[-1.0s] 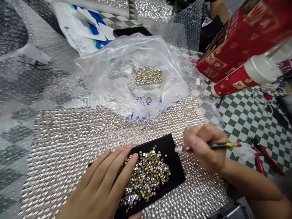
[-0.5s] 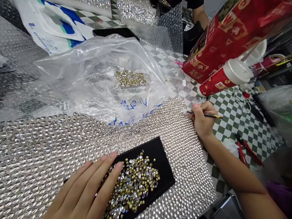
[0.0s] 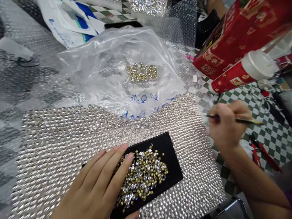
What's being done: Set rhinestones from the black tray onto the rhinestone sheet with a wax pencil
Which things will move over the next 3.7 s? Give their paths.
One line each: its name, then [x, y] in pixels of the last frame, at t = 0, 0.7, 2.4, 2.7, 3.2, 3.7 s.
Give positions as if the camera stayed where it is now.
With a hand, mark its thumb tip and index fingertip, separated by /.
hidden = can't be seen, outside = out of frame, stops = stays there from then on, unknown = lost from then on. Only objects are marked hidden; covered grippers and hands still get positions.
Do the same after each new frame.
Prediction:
wax pencil: [235, 119] [187, 167] [206, 164] [185, 163] [241, 114] [218, 109]
right hand: [211, 106]/[220, 124] [166, 159]/[188, 174] [174, 158]/[195, 174] [163, 153]/[184, 168] [213, 101]/[223, 118] [203, 99]/[211, 112]

